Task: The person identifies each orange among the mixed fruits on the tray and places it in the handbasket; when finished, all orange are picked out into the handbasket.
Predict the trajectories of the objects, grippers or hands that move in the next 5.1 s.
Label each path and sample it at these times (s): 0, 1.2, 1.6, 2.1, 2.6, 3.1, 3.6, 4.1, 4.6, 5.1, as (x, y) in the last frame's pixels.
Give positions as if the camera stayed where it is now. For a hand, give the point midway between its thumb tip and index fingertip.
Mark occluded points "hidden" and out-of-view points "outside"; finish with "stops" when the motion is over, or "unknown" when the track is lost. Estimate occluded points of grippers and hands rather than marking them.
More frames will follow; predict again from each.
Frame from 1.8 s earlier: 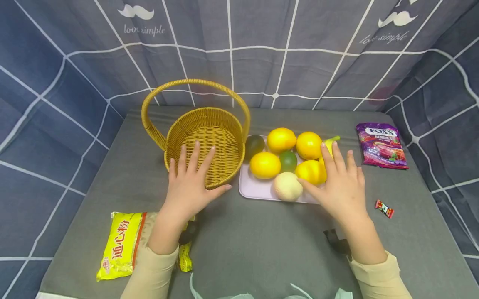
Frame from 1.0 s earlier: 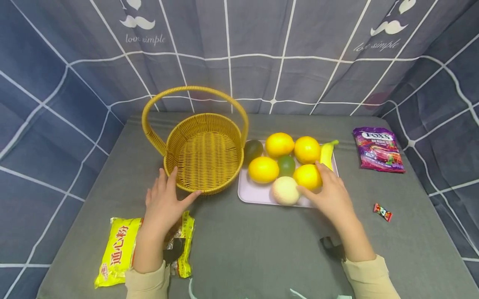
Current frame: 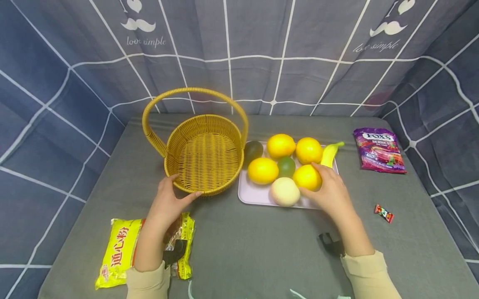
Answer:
orange: (306, 178) (284, 161) (234, 164) (206, 167) (201, 175) stops
right hand: (307, 177) (285, 161) (233, 164) (201, 167) (194, 177) (194, 171) (221, 149) (286, 131) (305, 142) (306, 144)

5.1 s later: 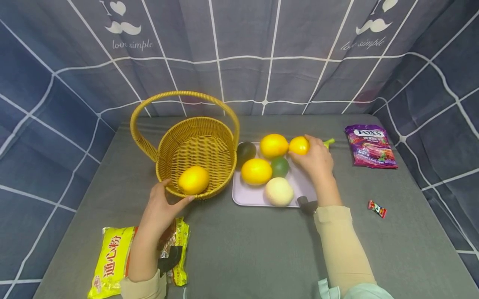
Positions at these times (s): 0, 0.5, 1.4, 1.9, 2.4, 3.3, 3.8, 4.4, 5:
orange: (300, 147) (299, 143) (237, 158) (221, 162) (212, 161) (212, 160) (209, 166) (210, 166) (215, 165)
right hand: (298, 143) (297, 138) (233, 155) (214, 160) (206, 157) (205, 158) (203, 165) (203, 166) (207, 162)

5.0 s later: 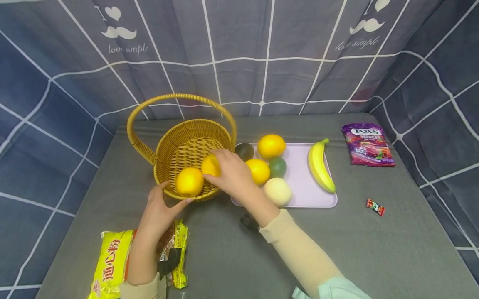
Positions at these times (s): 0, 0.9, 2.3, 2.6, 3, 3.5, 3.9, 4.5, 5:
orange: (257, 172) (257, 172) (252, 170) (252, 171) (251, 170) (249, 162) (231, 160) (199, 158) (186, 154)
right hand: (205, 164) (238, 162) (250, 170) (251, 171) (250, 170) (246, 161) (228, 158) (194, 155) (182, 153)

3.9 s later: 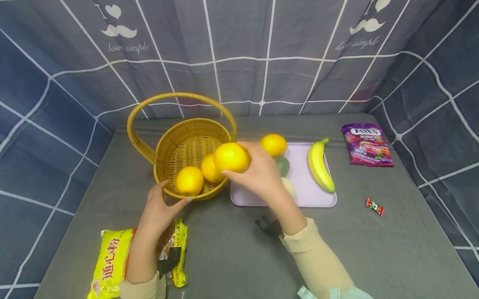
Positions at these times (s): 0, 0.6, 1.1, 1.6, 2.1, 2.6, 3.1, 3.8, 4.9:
orange: (231, 159) (199, 157) (186, 154) (186, 151) (186, 152) (187, 156) stops
right hand: (228, 157) (194, 154) (182, 152) (182, 150) (181, 151) (185, 153) (184, 152) (204, 148) (267, 137)

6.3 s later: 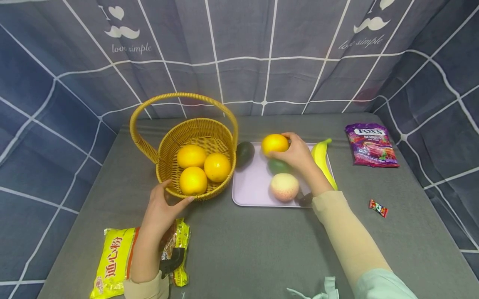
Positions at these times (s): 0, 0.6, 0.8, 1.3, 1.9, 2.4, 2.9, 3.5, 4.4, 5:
orange: (275, 145) (274, 141) (272, 139) (255, 136) (236, 142) (210, 148) (203, 144) (203, 137) (205, 134) (203, 138)
right hand: (275, 143) (274, 139) (273, 137) (257, 135) (237, 140) (210, 145) (203, 142) (202, 135) (204, 132) (205, 138)

